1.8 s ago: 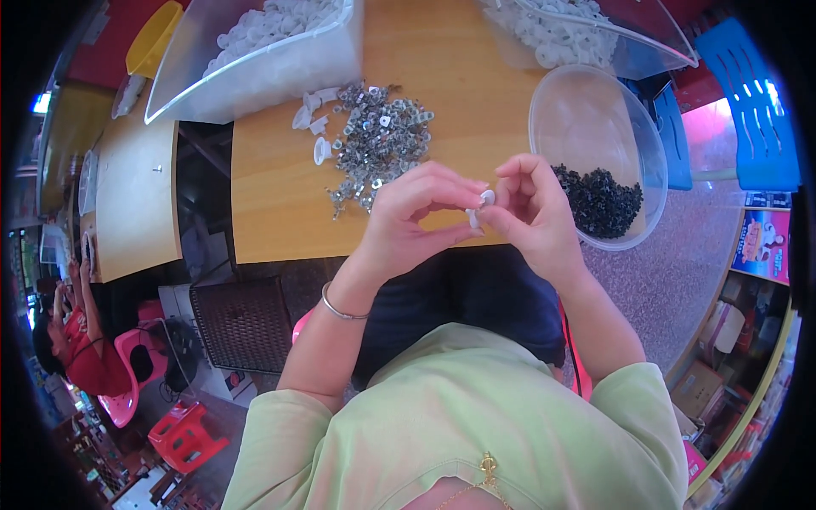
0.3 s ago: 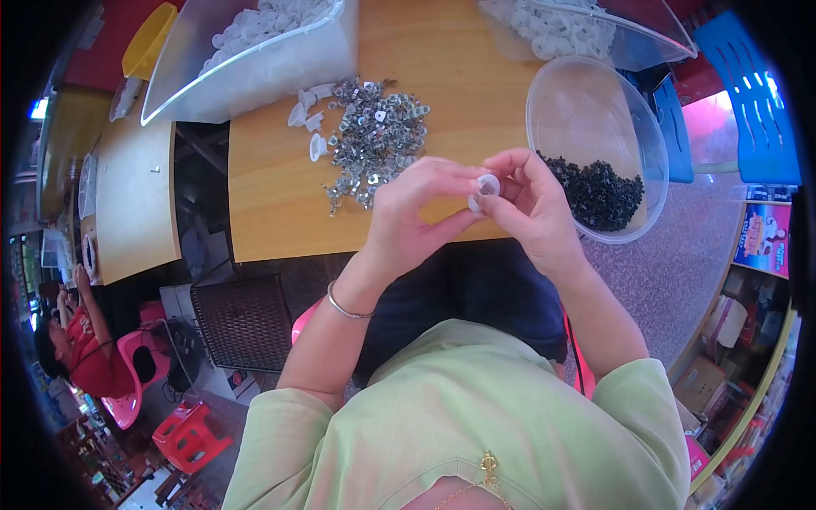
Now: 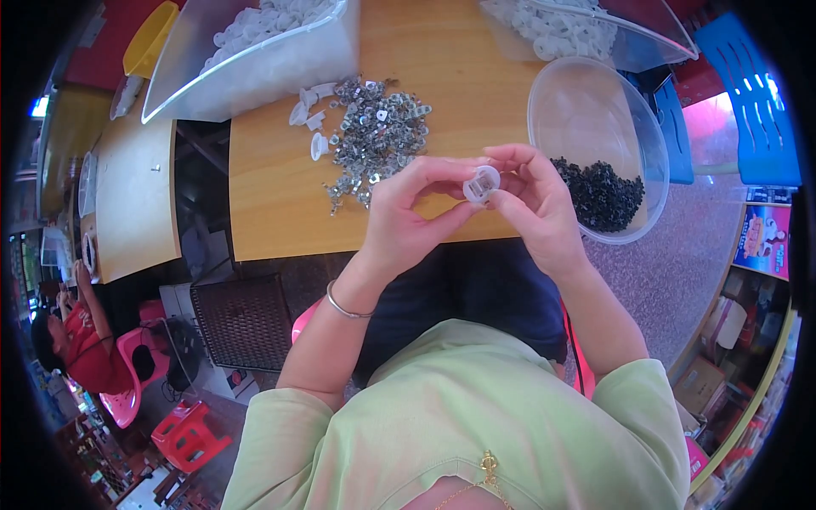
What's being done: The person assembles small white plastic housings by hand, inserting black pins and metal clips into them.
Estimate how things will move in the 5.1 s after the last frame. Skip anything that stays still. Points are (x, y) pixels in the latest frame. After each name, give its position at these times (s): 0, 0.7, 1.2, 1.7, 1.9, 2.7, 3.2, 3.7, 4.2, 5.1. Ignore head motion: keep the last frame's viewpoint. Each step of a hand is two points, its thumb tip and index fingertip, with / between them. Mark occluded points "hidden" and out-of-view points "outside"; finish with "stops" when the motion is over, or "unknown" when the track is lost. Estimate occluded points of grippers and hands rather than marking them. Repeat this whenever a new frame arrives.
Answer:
left hand: (479, 204)/(476, 169) (476, 197)/(471, 180) (480, 198)/(467, 178) (487, 203)/(480, 186) (489, 207)/(483, 188) (486, 203)/(480, 181) (489, 207)/(485, 186) (483, 203)/(478, 180) stops
right hand: (498, 192)/(494, 150) (497, 186)/(498, 164) (499, 184)/(495, 164) (501, 183)/(498, 167) (504, 182)/(499, 169) (502, 185)/(497, 164) (504, 189)/(499, 168) (501, 187)/(500, 168) (499, 190)/(497, 167) (509, 184)/(498, 159)

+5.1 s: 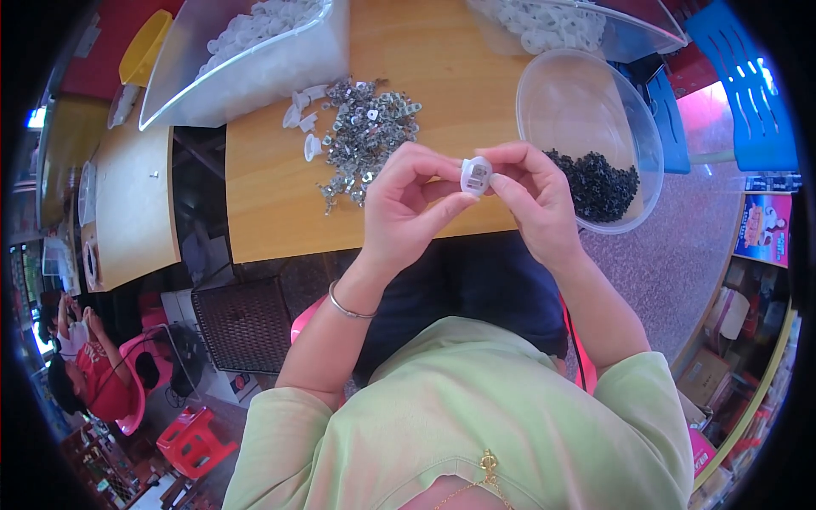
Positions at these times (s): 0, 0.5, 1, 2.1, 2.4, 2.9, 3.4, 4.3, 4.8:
white round plastic housing: (476, 176) (479, 179) (480, 178) (474, 175) (445, 160) (437, 169) (442, 174) (464, 188) (472, 189)
small black pin: hidden hidden hidden hidden hidden hidden hidden (529, 159) (509, 178)
right hand: (498, 176)/(487, 152) (495, 178)/(490, 159) (495, 181)/(488, 158) (493, 178)/(484, 151) (537, 149)/(529, 125) (558, 171)/(554, 153) (555, 159)/(548, 143) (538, 158)/(527, 144) (518, 181)/(516, 164)

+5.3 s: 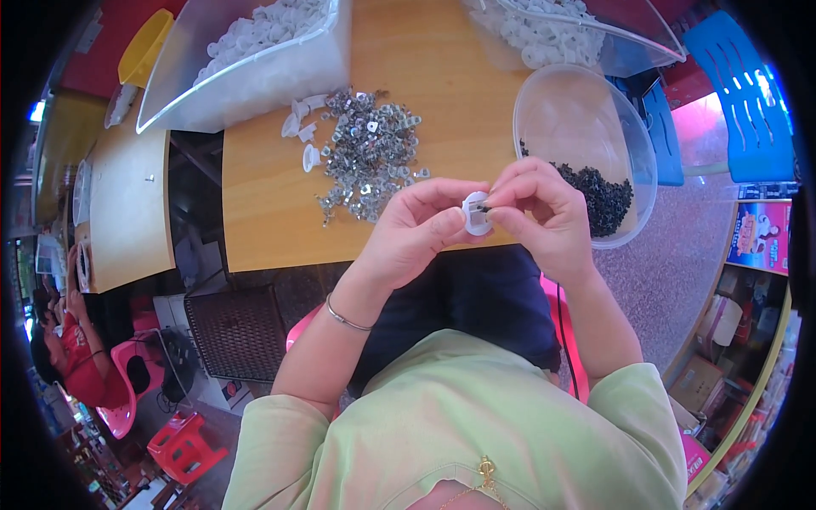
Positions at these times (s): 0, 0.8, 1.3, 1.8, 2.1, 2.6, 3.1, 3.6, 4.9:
white round plastic housing: (477, 213) (478, 219) (481, 201) (482, 197) (483, 200) (482, 206) (481, 209) (474, 215) (469, 208)
left hand: (460, 207)/(485, 185) (464, 210)/(487, 193) (465, 205)/(480, 176) (471, 211)/(473, 197) (472, 215)/(474, 205) (478, 220)/(472, 216) (477, 222)/(473, 222) (473, 219)/(464, 215) (464, 213)/(452, 215)
right hand: (497, 211)/(497, 200) (492, 210)/(494, 200) (490, 202)/(498, 179) (492, 205)/(496, 183) (494, 208)/(503, 190) (490, 214)/(505, 205) (491, 215)/(504, 209) (487, 224)/(500, 218) (552, 189)/(563, 188)

